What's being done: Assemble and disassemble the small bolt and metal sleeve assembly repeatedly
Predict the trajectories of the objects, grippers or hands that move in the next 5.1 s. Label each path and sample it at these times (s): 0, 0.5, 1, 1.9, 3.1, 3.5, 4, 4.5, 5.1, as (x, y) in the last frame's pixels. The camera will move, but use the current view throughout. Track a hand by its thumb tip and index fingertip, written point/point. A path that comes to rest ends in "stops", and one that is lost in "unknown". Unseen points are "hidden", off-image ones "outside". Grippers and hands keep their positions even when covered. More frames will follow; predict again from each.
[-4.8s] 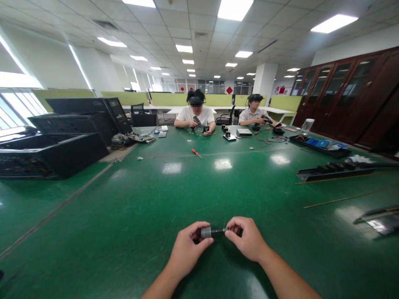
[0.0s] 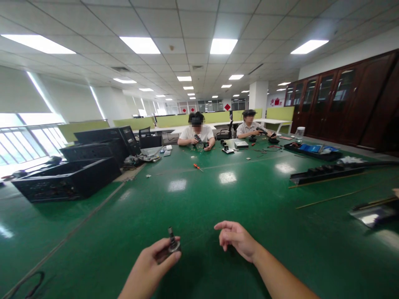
bolt and metal sleeve assembly: (173, 243) (201, 242) (204, 248) stops
left hand: (181, 254)/(182, 241) (206, 248)/(208, 239) (206, 256)/(208, 241) stops
right hand: (221, 236)/(215, 229) (217, 253)/(211, 226) (215, 254)/(209, 242) (213, 252)/(212, 251) (214, 253)/(213, 252) (215, 253)/(214, 252) (215, 253)/(216, 253) stops

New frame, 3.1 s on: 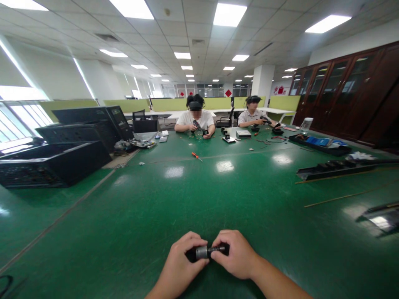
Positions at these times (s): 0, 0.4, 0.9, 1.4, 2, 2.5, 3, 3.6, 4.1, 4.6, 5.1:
bolt and metal sleeve assembly: (204, 252) (205, 252) (204, 252) (203, 251) (204, 250) (203, 249) (203, 249) (202, 247) stops
left hand: (204, 259)/(209, 248) (203, 260)/(209, 248) (203, 259)/(208, 247) (203, 258)/(208, 246) (202, 259)/(207, 246) (202, 257)/(206, 244) stops
right hand: (214, 255)/(213, 254) (215, 255)/(214, 254) (215, 255)/(216, 255) (215, 253)/(216, 253) (216, 253)/(218, 252) (216, 251)/(218, 251) (217, 250)/(218, 251) (217, 249)/(218, 249) (217, 244)/(219, 246) (217, 242)/(221, 247) (217, 240)/(222, 246)

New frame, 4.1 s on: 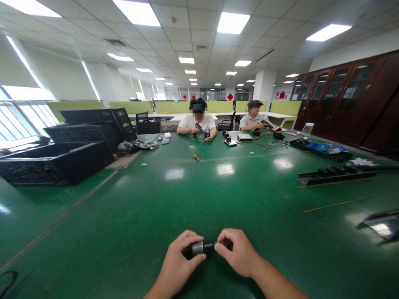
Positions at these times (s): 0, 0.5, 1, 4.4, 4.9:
right hand: (217, 246)/(219, 249) (217, 244)/(221, 249) (217, 243)/(221, 249) (240, 209)/(230, 223) (238, 210)/(227, 219)

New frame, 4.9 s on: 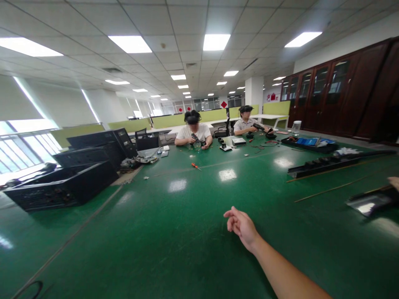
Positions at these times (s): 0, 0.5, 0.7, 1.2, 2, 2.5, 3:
bolt and metal sleeve assembly: hidden hidden (194, 232) (210, 238) stops
right hand: (232, 205)/(225, 216) (224, 216)/(221, 223) (223, 224)/(220, 220) (223, 243)/(214, 229) (216, 241)/(214, 239) stops

